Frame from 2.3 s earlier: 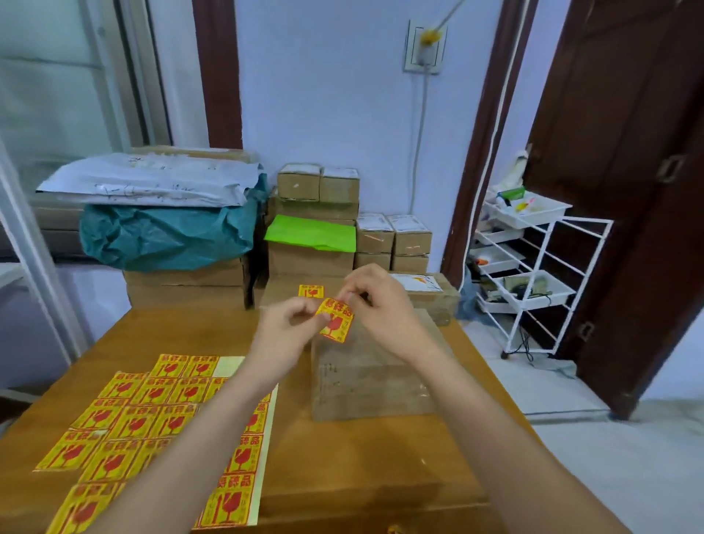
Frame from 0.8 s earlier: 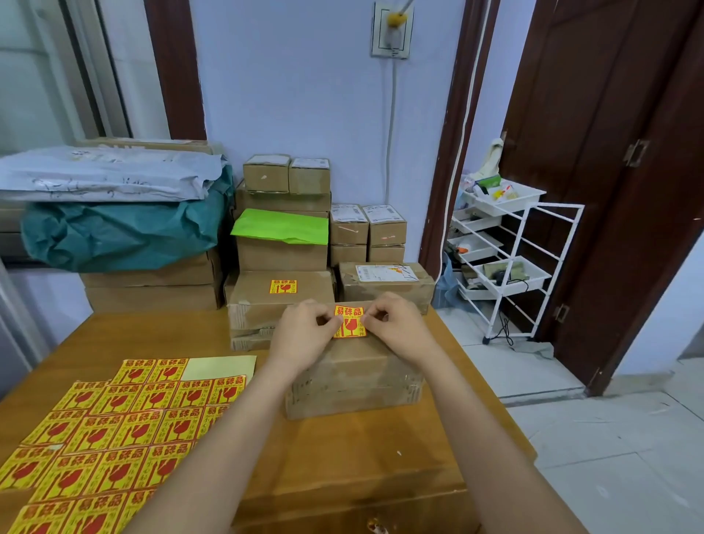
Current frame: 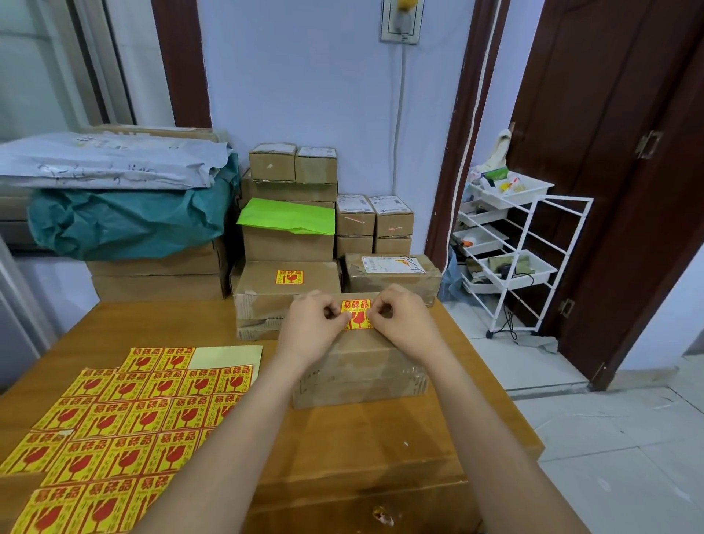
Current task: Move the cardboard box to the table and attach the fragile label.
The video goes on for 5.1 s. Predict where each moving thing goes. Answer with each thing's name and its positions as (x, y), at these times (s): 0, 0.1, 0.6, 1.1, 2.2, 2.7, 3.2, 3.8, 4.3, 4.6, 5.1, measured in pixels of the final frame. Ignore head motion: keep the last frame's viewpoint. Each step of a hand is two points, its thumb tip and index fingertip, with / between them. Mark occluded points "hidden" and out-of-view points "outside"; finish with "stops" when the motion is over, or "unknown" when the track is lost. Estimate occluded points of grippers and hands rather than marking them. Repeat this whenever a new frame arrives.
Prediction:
left hand: (349, 310)/(339, 318) (348, 311)/(338, 318) (341, 304)/(333, 297) (350, 295)/(327, 286) (327, 295)/(326, 280) (351, 298)/(330, 280) (350, 299)/(332, 289) (352, 300)/(334, 289) (344, 302)/(331, 283) (336, 305)/(329, 290) (345, 301)/(331, 299)
right hand: (368, 311)/(371, 317) (367, 312)/(372, 317) (373, 304)/(374, 292) (366, 290)/(367, 285) (372, 296)/(368, 284) (358, 299)/(370, 285) (358, 305)/(371, 290) (358, 306)/(371, 297) (363, 305)/(372, 295) (371, 307)/(372, 294) (366, 310)/(374, 311)

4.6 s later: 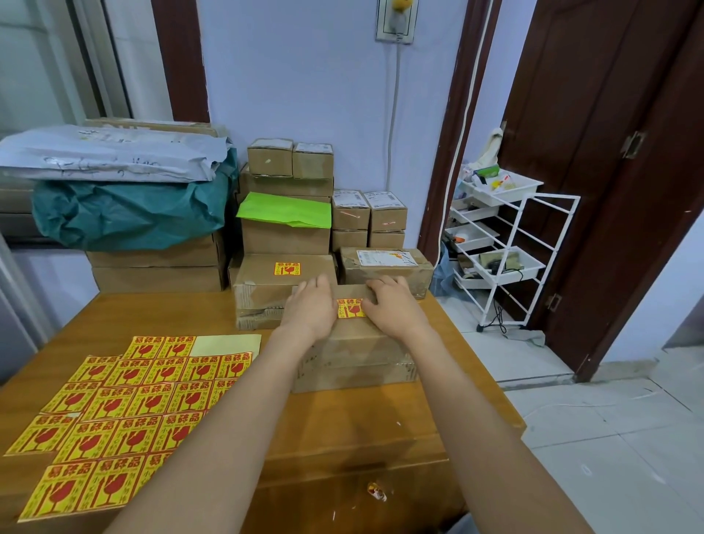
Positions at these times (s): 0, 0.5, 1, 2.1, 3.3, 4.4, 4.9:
yellow and red fragile sticker: (350, 308) (352, 308) (350, 307) (361, 310) (286, 220) stops
large taped cardboard box: (353, 342) (353, 342) (353, 342) (368, 342) (292, 249) stops
left hand: (333, 295)/(325, 281) (341, 291)/(328, 289) (342, 297)/(325, 284) (317, 309)/(310, 289) (266, 227)/(233, 207) (380, 289)/(351, 265) (363, 279)/(339, 271)
right hand: (366, 296)/(367, 285) (361, 300)/(369, 301) (352, 303)/(370, 281) (410, 308)/(408, 294) (329, 234)/(345, 216) (426, 287)/(429, 279) (423, 275)/(439, 264)

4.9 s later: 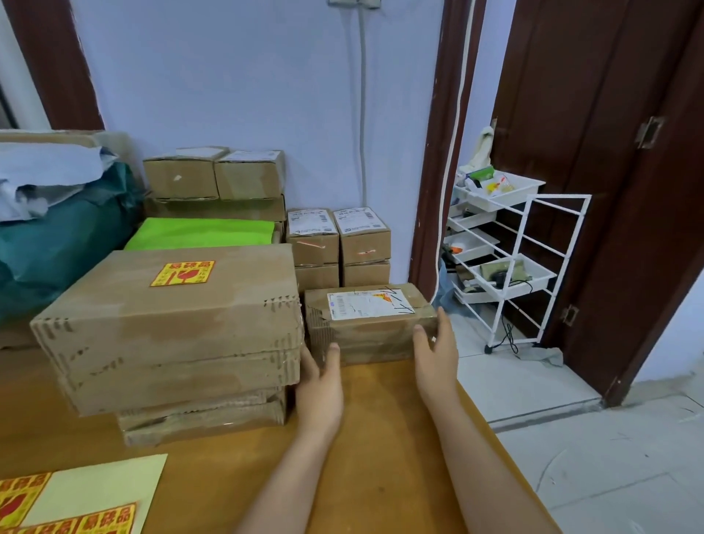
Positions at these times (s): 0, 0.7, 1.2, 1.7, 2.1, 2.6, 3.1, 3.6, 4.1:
cardboard box with white shipping label: (370, 323) (393, 368) (409, 415) (376, 528) outside (283, 477) (303, 462) stops
left hand: (331, 341)/(298, 327) (336, 338)/(333, 337) (338, 365)/(341, 361) (284, 450)/(296, 435) (174, 468)/(184, 471) (196, 418)/(194, 437) (21, 471)/(45, 477) outside outside
right hand: (420, 325)/(441, 304) (464, 340)/(457, 344) (496, 381)/(480, 377) (496, 481)/(477, 503) (396, 484)/(374, 485) (379, 419)/(403, 406) outside (23, 494)/(21, 467) (16, 484)/(6, 461)

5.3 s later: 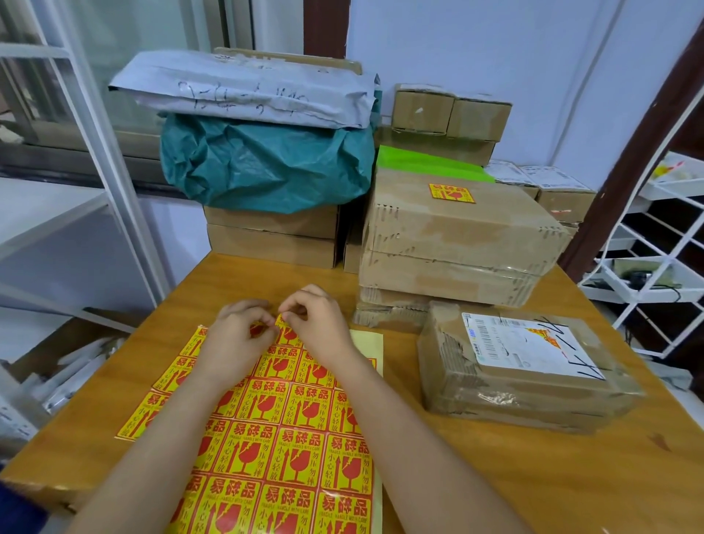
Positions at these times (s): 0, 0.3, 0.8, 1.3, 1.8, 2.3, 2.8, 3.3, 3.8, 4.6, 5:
yellow and red fragile sticker: (285, 330) (286, 330) (280, 321) (279, 285) (360, 307) (538, 328) (546, 354) (550, 354) (543, 359) (544, 363) (537, 362)
left hand: (274, 329)/(276, 330) (275, 328)/(274, 331) (266, 316)/(266, 321) (258, 284)/(267, 288) (326, 290)/(347, 299) (527, 317)/(530, 336) (537, 335)/(532, 358) (540, 335)/(529, 365) (531, 342)/(528, 363) (525, 339)/(532, 344) (530, 354)/(528, 351)
right hand: (283, 312)/(277, 311) (285, 304)/(283, 301) (294, 304)/(295, 283) (315, 301)/(313, 287) (385, 301)/(380, 300) (562, 324)/(564, 343) (574, 349)/(573, 365) (566, 348)/(574, 366) (556, 351)/(566, 367) (571, 351)/(557, 337) (557, 354)/(542, 342)

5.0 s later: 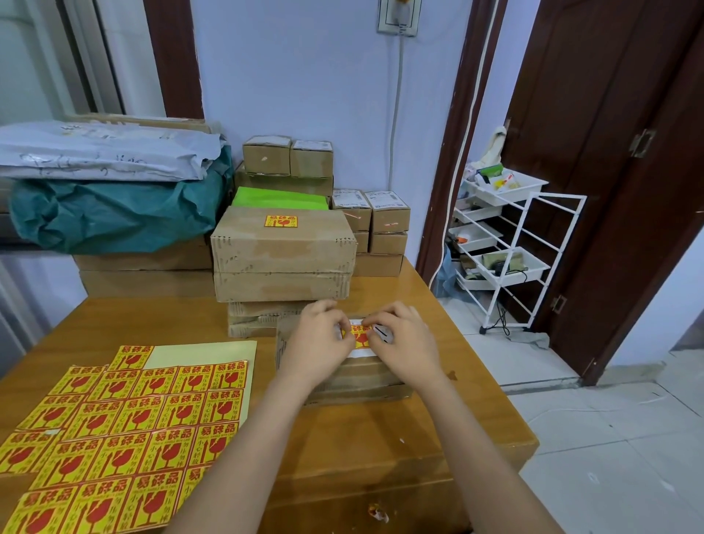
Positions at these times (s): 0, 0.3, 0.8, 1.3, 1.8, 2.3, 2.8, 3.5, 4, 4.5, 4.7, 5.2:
left hand: (348, 330)/(350, 329) (332, 315)/(335, 320) (348, 310)/(329, 303) (349, 313)/(329, 308) (336, 310)/(329, 306) (352, 314)/(329, 306) (348, 321)/(330, 307) (339, 318)/(332, 315) (354, 331)/(321, 308) (351, 332)/(321, 307) (349, 333)/(322, 307) (340, 333)/(326, 307)
right hand: (366, 327)/(359, 321) (375, 320)/(372, 311) (358, 310)/(375, 310) (361, 316)/(378, 315) (371, 312)/(377, 312) (358, 316)/(378, 309) (362, 321)/(377, 312) (370, 320)/(388, 311) (363, 334)/(391, 313) (367, 335)/(391, 313) (369, 336)/(388, 316) (381, 334)/(386, 319)

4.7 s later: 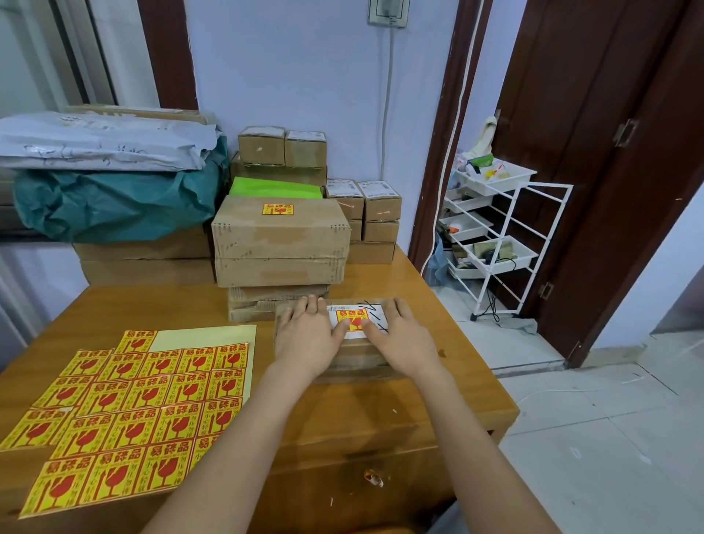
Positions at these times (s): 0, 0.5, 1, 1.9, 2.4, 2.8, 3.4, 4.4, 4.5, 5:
cardboard box with white shipping label: (350, 342) (350, 342) (344, 341) (336, 223) (311, 191) (299, 173) (288, 182) (280, 182) stops
yellow and red fragile sticker: (352, 319) (353, 320) (353, 320) (358, 204) (331, 167) (317, 150) (296, 157) stops
left hand: (344, 314)/(319, 291) (336, 314)/(322, 291) (278, 311)/(261, 294) (291, 194)/(244, 169) (239, 156)/(238, 157) (235, 139)/(237, 144) (226, 144)/(219, 144) (391, 240)/(383, 222) (388, 226)/(374, 209) (364, 197)/(340, 181)
right hand: (363, 317)/(381, 298) (374, 314)/(378, 302) (402, 307)/(410, 304) (415, 204)/(409, 195) (379, 163)/(381, 155) (357, 141)/(356, 143) (339, 149)/(340, 156) (412, 251)/(404, 258) (416, 241)/(408, 249) (406, 192)/(407, 189)

